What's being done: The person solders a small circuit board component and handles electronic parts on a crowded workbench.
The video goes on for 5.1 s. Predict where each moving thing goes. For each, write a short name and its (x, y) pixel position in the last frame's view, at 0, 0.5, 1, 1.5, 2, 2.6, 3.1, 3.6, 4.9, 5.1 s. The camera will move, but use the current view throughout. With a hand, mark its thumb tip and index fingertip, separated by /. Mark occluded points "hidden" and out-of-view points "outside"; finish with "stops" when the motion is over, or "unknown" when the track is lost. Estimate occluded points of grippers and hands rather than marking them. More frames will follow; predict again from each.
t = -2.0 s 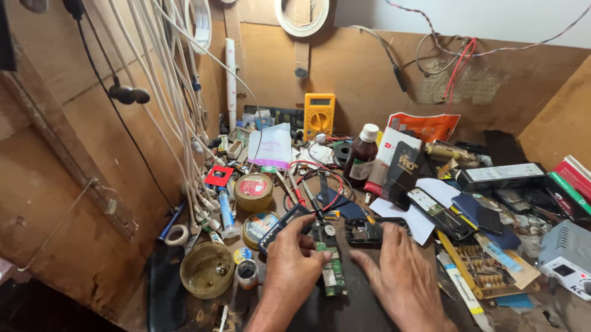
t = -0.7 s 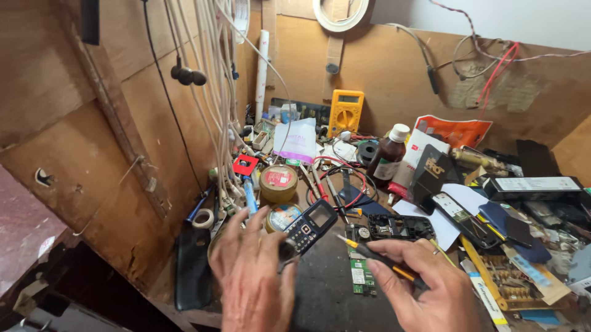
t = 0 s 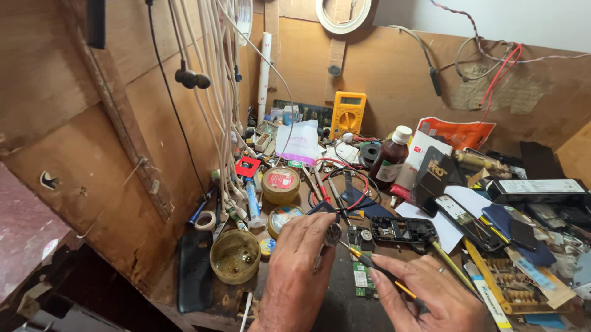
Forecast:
green phone circuit board: (362, 266) (362, 266) (362, 266) (362, 266) (362, 266) (362, 266) (362, 266) (362, 266) (362, 247) (359, 247)
small open jar of solder paste: (331, 236) (336, 237) (338, 238) (344, 243) (351, 248) (325, 227) (282, 168) hidden (283, 169) (283, 169)
thin black and orange pointed tool: (384, 273) (385, 278) (383, 281) (393, 266) (395, 273) (411, 279) (410, 284) (423, 296) (431, 306) (417, 299)
left hand: (329, 251)/(329, 214) (334, 249)/(334, 215) (337, 253)/(336, 218) (330, 254)/(347, 226) (334, 255)/(352, 231) (328, 240)/(326, 209) (282, 175)/(282, 160) (321, 200)/(308, 171) (364, 249)/(359, 241) (358, 244)/(359, 240)
right hand: (378, 272)/(380, 254) (378, 277)/(379, 264) (383, 276)/(382, 276) (386, 273)/(384, 251) (383, 275)/(379, 261) (422, 277)/(406, 277) (419, 281)/(407, 281) (420, 300)/(425, 286) (428, 303)/(433, 293) (415, 302)/(418, 287)

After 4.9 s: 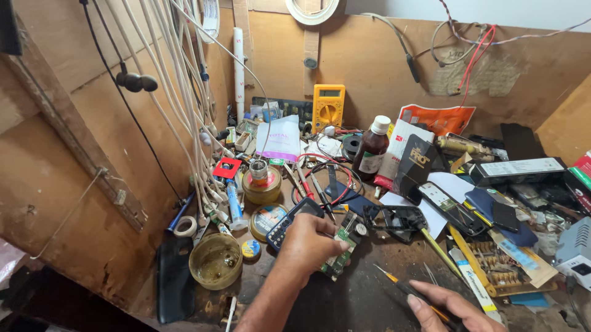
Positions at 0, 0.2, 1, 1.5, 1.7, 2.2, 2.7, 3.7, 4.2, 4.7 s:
green phone circuit board: (344, 244) (341, 244) (337, 245) (337, 244) (337, 244) (335, 235) (336, 230) (336, 221) (340, 227) (337, 227)
thin black and orange pointed tool: (416, 297) (401, 292) (381, 297) (387, 297) (384, 295) (421, 245) (418, 239) stops
purple-handled soldering iron: hidden hidden hidden hidden hidden hidden outside (449, 298) (392, 295) (390, 297)
left hand: (345, 246)/(340, 238) (339, 241)/(340, 236) (335, 239)/(337, 235) (336, 238)/(339, 234) (335, 239)/(337, 233) (334, 231)/(332, 227) (333, 227)/(328, 216) stops
right hand: (412, 295)/(417, 284) (399, 296)/(401, 280) (378, 298)/(379, 283) (384, 301)/(387, 286) (383, 299)/(385, 286) (418, 248)/(426, 240) (466, 251)/(483, 242) unknown

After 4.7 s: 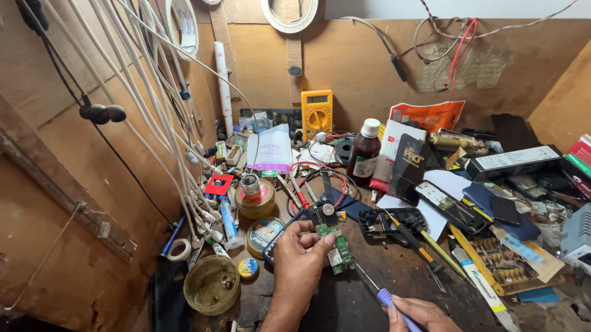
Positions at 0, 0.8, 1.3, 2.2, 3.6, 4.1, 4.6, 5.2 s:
purple-handled soldering iron: (393, 306) (392, 305) (395, 305) (393, 306) (422, 323) (393, 302) stops

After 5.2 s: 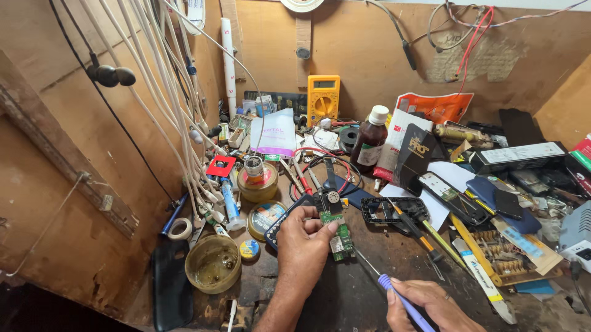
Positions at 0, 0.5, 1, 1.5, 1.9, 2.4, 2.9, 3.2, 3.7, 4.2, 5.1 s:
green phone circuit board: (336, 227) (337, 227) (337, 226) (336, 227) (336, 225) (341, 210) stops
purple-handled soldering iron: (395, 292) (395, 292) (395, 291) (395, 291) (394, 291) (412, 260) (404, 268) (402, 269) stops
left hand: (333, 224)/(325, 216) (333, 225)/(325, 216) (333, 225)/(325, 215) (333, 225)/(324, 215) (333, 224)/(326, 215) (339, 207)/(331, 198) stops
right hand: (391, 300)/(394, 286) (389, 299)/(394, 281) (390, 298)/(393, 281) (389, 298)/(393, 281) (391, 295)/(395, 280) (401, 260)/(405, 241) (391, 265)/(398, 253) (388, 267)/(395, 253) stops

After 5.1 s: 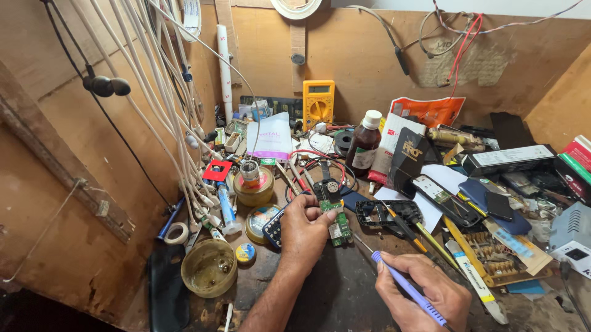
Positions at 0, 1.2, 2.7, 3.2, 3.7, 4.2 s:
right hand: (380, 270)/(385, 254) (381, 272)/(385, 256) (422, 297)/(428, 287) (388, 270)/(389, 257) (382, 275)/(385, 260) (383, 274)/(387, 259)

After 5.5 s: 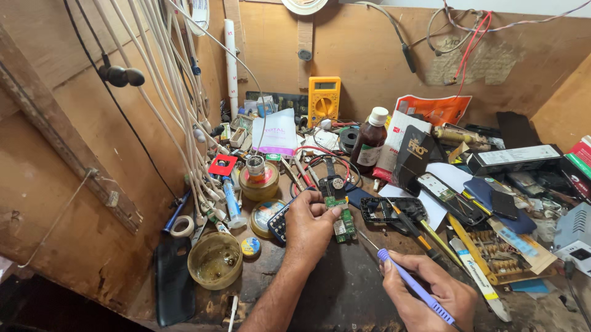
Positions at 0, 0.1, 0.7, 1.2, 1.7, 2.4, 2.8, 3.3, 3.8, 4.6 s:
purple-handled soldering iron: (400, 270) (400, 271) (399, 272) (399, 269) (398, 270) (397, 270) (398, 269) (399, 237) (402, 255) (401, 256)
right hand: (387, 270)/(391, 255) (387, 270)/(391, 257) (385, 270)/(391, 257) (386, 269)/(392, 255) (384, 269)/(390, 255) (384, 270)/(389, 255) (386, 268)/(392, 254) (386, 234)/(388, 225) (388, 247)/(392, 244) (388, 248)/(393, 244)

